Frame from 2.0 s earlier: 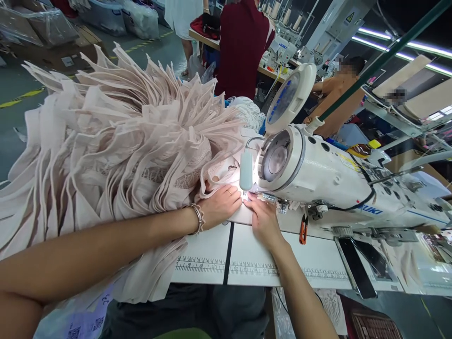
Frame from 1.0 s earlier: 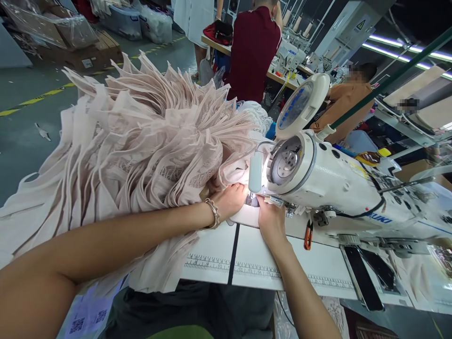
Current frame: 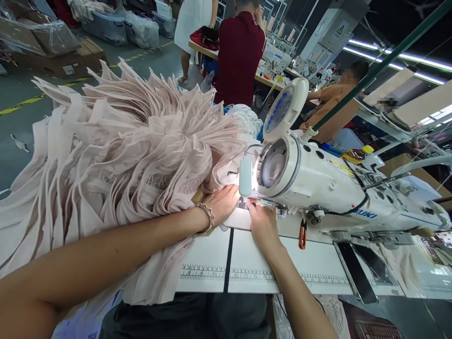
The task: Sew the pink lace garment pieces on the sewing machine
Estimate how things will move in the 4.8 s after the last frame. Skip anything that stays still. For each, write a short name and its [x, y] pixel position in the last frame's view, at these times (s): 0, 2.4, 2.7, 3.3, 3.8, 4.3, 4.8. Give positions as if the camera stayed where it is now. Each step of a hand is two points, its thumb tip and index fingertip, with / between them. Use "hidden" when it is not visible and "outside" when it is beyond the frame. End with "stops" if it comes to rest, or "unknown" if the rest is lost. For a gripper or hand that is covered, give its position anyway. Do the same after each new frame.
pink lace garment piece: hidden [192, 231] [192, 241] [203, 236] [218, 206] [216, 195] [209, 194]
left hand: [237, 196]/[239, 195] [153, 218]/[176, 218] [190, 233]/[184, 234] outside/[163, 332] [214, 229]/[224, 225] [229, 212]/[227, 218] [226, 219]/[224, 220]
right hand: [259, 215]/[245, 200] [202, 222]/[202, 204] [212, 246]/[211, 250] [208, 264]/[215, 263] [264, 221]/[263, 218] [266, 225]/[260, 219] [257, 226]/[244, 216]

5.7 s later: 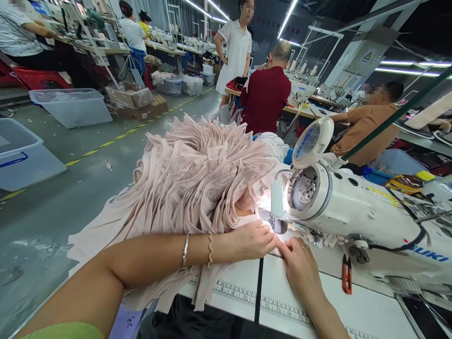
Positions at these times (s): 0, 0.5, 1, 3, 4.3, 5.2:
pink lace garment piece: [244, 218] [260, 230] [244, 227] [244, 215] [245, 225] [246, 222]
left hand: [268, 242]/[264, 243] [267, 225]/[275, 231] unknown
right hand: [291, 250]/[273, 234] [287, 243]/[280, 239] [289, 243]/[282, 241] [279, 234]/[277, 235] [284, 238]/[273, 227] [288, 238]/[274, 224]

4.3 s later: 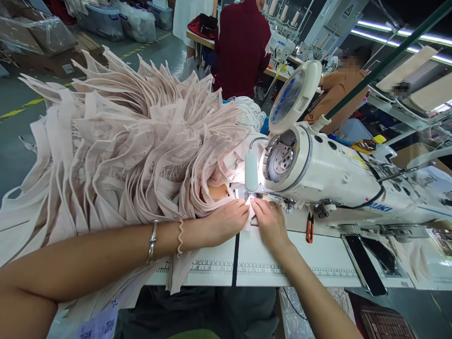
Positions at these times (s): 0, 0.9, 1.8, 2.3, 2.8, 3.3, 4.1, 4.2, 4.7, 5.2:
pink lace garment piece: [220, 202] [221, 199] [221, 195] [226, 179] [227, 180] [226, 185] stops
left hand: [242, 215]/[244, 216] [247, 214]/[252, 210] [242, 209]/[247, 210] [237, 198]/[236, 206] [236, 205]/[244, 203] [241, 207]/[241, 213] [234, 206]/[242, 206] [229, 206]/[243, 204] [233, 207]/[243, 208] [242, 208]/[243, 213]
right hand: [259, 209]/[248, 200] [263, 208]/[250, 196] [263, 208]/[249, 196] [263, 211]/[247, 201] [262, 207]/[252, 200] [252, 209]/[249, 214] [258, 208]/[252, 209] [258, 208]/[253, 208] [257, 208]/[252, 209] [254, 208]/[250, 216]

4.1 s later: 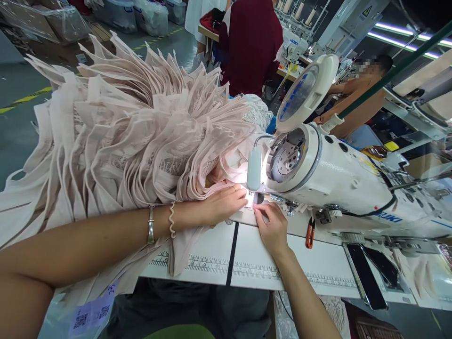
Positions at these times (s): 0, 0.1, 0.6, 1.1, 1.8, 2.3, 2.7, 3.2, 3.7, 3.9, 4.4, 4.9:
pink lace garment piece: [226, 183] [225, 183] [225, 184] [224, 185] [226, 184] [225, 183] [226, 180] [227, 178] [230, 178] [231, 178] [230, 170] [232, 171]
left hand: [234, 204]/[242, 205] [228, 204]/[243, 203] [232, 206]/[243, 207] [242, 207]/[242, 212] [241, 206]/[245, 210] [231, 206]/[241, 207] [234, 204]/[244, 206] [236, 201]/[235, 209] [231, 200]/[233, 209] [233, 201]/[234, 209] unknown
right hand: [258, 208]/[253, 209] [259, 208]/[253, 208] [257, 208]/[252, 208] [254, 208]/[250, 215] [261, 216]/[248, 209] [263, 214]/[248, 212] [262, 215]/[247, 210] [261, 213]/[248, 202] [262, 212]/[248, 198] [263, 211]/[250, 197] [266, 209]/[252, 199] [265, 211]/[250, 195]

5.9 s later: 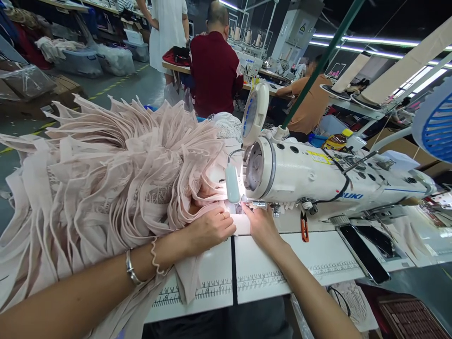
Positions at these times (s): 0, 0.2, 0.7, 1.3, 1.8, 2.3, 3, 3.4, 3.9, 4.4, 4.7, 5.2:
pink lace garment piece: [213, 207] [213, 207] [212, 205] [212, 211] [214, 211] [215, 214] [217, 214] [216, 214] [215, 219] [215, 216] [214, 214] [213, 209]
left hand: [231, 224]/[224, 234] [229, 221]/[226, 231] [221, 223]/[224, 230] [230, 232]/[240, 231] [226, 226]/[232, 221] [229, 228]/[236, 226] [231, 231]/[243, 222] [235, 229]/[242, 223] [236, 229]/[242, 228] [238, 226]/[243, 223] [234, 223]/[243, 219] [236, 220]/[242, 216]
right hand: [256, 219]/[239, 204] [256, 219]/[240, 205] [244, 213]/[239, 209] [281, 202]/[278, 206] [250, 220]/[248, 223] [257, 216]/[252, 216] [249, 217]/[246, 219] [247, 228]/[240, 215] [251, 219]/[239, 212] [254, 217]/[241, 207] [255, 217]/[241, 206] [253, 216]/[240, 210]

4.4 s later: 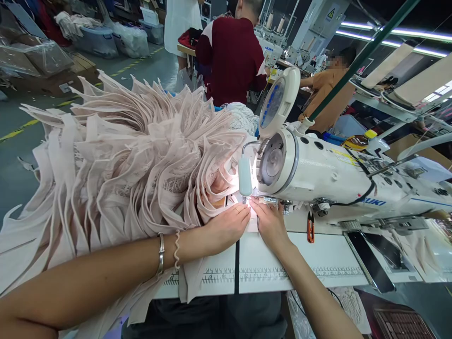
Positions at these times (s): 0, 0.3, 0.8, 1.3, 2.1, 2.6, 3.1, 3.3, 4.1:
pink lace garment piece: [222, 207] [220, 205] [220, 200] [222, 188] [222, 192] stops
left hand: [244, 219]/[249, 216] [241, 216]/[249, 213] [242, 213]/[249, 210] [233, 206]/[239, 209] [242, 208]/[244, 213] unknown
right hand: [260, 213]/[248, 201] [262, 212]/[247, 200] [259, 211]/[246, 204] [264, 212]/[247, 206] [258, 213]/[250, 209] [253, 212]/[250, 221] [257, 214]/[250, 213] [261, 217]/[249, 214] [263, 217]/[247, 219]

